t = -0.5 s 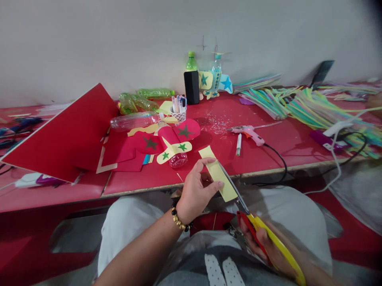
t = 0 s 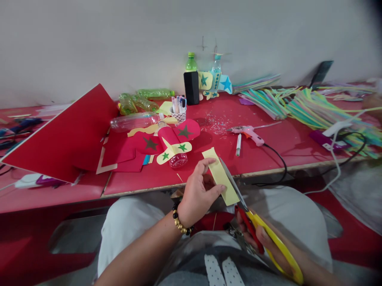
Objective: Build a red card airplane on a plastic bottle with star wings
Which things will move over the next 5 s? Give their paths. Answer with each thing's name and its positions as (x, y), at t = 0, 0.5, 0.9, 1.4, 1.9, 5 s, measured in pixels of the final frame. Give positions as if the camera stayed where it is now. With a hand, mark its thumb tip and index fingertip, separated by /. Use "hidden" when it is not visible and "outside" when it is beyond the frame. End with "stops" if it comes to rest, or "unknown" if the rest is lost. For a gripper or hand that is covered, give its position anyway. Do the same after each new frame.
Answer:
yellow paper strip: (220, 176) (220, 176) (221, 177) (222, 178) (225, 182) (199, 198)
left hand: (227, 187)/(217, 163) (226, 188)/(216, 164) (226, 188)/(217, 164) (228, 190)/(218, 165) (231, 195)/(221, 167) (216, 177)/(209, 183)

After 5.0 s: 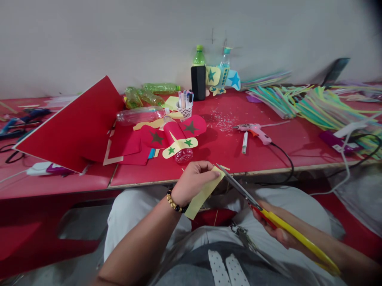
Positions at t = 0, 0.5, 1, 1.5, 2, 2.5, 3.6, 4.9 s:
yellow paper strip: (204, 193) (203, 195) (211, 190) (219, 184) (178, 127) (200, 134) (220, 165) (207, 184)
scissors with yellow and red handles: hidden hidden (263, 190) (251, 182) (245, 174) (260, 168) (267, 163) (248, 211)
left hand: (222, 173)/(215, 179) (223, 175)/(218, 180) (223, 168)/(215, 169) (215, 161)/(209, 167) (178, 108)/(172, 109) (207, 115)/(200, 109) (230, 157)/(228, 160) (213, 188)/(218, 188)

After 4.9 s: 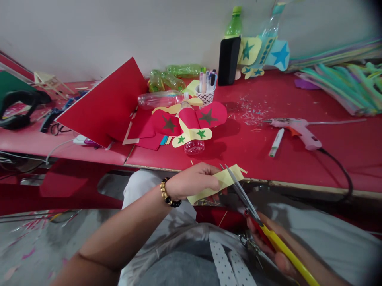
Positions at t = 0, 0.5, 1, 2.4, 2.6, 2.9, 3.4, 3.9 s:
yellow paper strip: (216, 183) (216, 181) (222, 188) (241, 155) stops
scissors with yellow and red handles: (261, 226) (269, 210) (277, 193) (360, 161) (369, 167) stops
white marker with green ink: (276, 142) (276, 142) (276, 142) (276, 142) (276, 142) (271, 146) (291, 147) (304, 155)
left hand: (220, 190)/(226, 192) (221, 188)/(227, 190) (231, 179)/(229, 183) (237, 174)/(245, 159) (246, 182)/(249, 164) (246, 183)/(247, 162) stops

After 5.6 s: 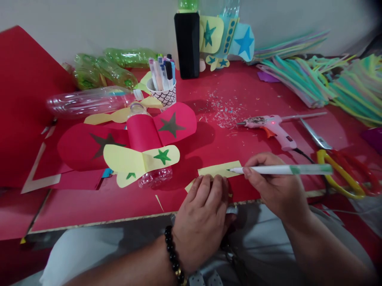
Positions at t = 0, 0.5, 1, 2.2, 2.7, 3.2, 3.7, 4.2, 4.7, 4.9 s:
white marker with green ink: (281, 170) (270, 171) (282, 175) (282, 192) (251, 189) (247, 187) (307, 178) (270, 183) (270, 183) (285, 186)
left hand: (233, 213)/(228, 184) (234, 214)/(227, 184) (233, 218)/(226, 186) (231, 224)/(227, 190) (230, 223)/(226, 192) (230, 223)/(226, 193) (228, 227)/(225, 192) (221, 271)/(222, 257) (236, 201)/(239, 176) (239, 198)/(240, 175)
right hand: (247, 167)/(249, 170) (238, 170)/(240, 173) (241, 170)/(241, 170) (250, 184)/(249, 179) (227, 184)/(226, 181) (224, 185)/(222, 183) (279, 165)/(274, 154) (252, 175)/(244, 165) (251, 177)/(244, 165) (261, 175)/(254, 158)

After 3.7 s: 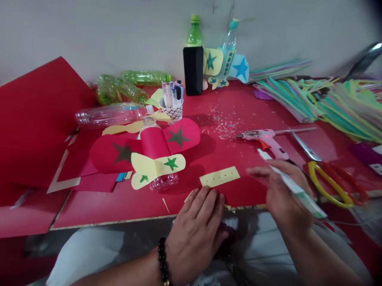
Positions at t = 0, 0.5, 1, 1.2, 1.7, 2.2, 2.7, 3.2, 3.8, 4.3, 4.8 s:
white marker with green ink: (291, 184) (260, 186) (260, 187) (271, 189) (283, 181) (277, 179) stops
left hand: (228, 230)/(225, 197) (221, 267)/(223, 257) (235, 206)/(237, 183) (238, 203)/(238, 182) (236, 205)/(236, 185) stops
right hand: (270, 174)/(266, 163) (249, 182)/(242, 173) (248, 184)/(242, 173) (256, 182)/(250, 166) (251, 175)/(253, 178) stops

